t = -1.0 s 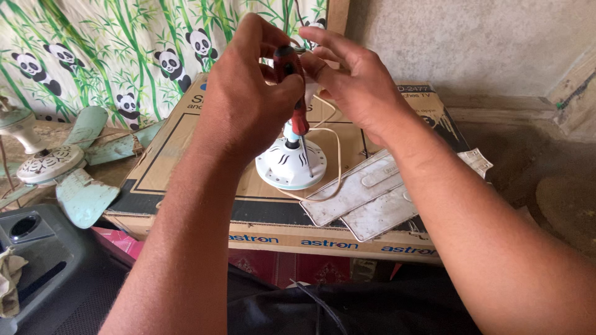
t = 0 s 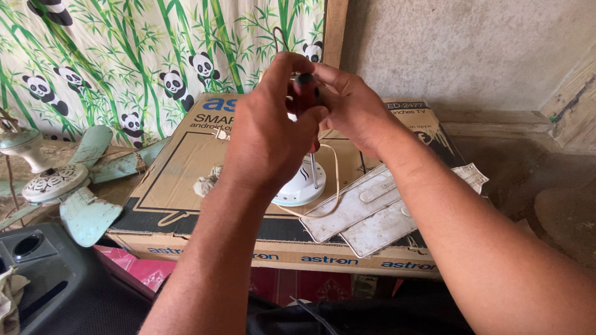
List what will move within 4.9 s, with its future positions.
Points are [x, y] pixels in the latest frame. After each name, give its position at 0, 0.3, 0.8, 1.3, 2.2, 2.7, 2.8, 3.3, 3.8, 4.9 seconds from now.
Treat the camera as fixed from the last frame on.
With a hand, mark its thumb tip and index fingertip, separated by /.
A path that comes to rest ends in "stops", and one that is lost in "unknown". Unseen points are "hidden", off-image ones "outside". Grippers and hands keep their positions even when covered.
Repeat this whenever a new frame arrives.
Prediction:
red-handled screwdriver: [313, 142] [285, 123] [280, 144] [282, 146] [286, 148] [284, 145] [283, 144] [287, 148] [288, 153] [290, 132]
white ceiling fan motor body with cord: [305, 164] [295, 159] [292, 160] [293, 160] [293, 162] [293, 162] [292, 162] [295, 163] [298, 162] [307, 147]
left hand: [321, 113]/[308, 72] [294, 90]/[275, 49] [287, 112]/[275, 75] [289, 114]/[278, 77] [300, 97]/[291, 76] [299, 95]/[273, 80] [292, 97]/[272, 80] [304, 97]/[275, 76] [296, 103]/[276, 81] [284, 99]/[274, 67]
right hand: [300, 83]/[286, 75] [292, 98]/[291, 69] [293, 99]/[288, 70] [294, 99]/[289, 69] [294, 97]/[286, 71] [293, 103]/[287, 72] [294, 101]/[288, 71] [297, 100]/[292, 94] [308, 97]/[303, 83] [301, 96]/[315, 64]

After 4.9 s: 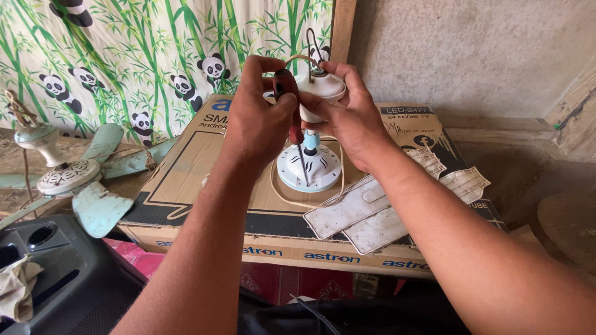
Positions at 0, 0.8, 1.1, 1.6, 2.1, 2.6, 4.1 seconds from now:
red-handled screwdriver: [295, 130] [304, 121] [306, 121] [304, 127] [305, 125] [305, 124] [311, 122]
left hand: [290, 98]/[281, 69] [322, 73]/[299, 60] [311, 74]/[303, 62] [311, 67]/[296, 52] [305, 73]/[307, 62] [306, 77]/[300, 60] [308, 72]/[315, 63]
right hand: [306, 96]/[320, 66] [320, 80]/[324, 62] [319, 83]/[322, 64] [315, 83]/[323, 61] [314, 88]/[321, 61] [318, 85]/[322, 63] [333, 74]/[325, 59]

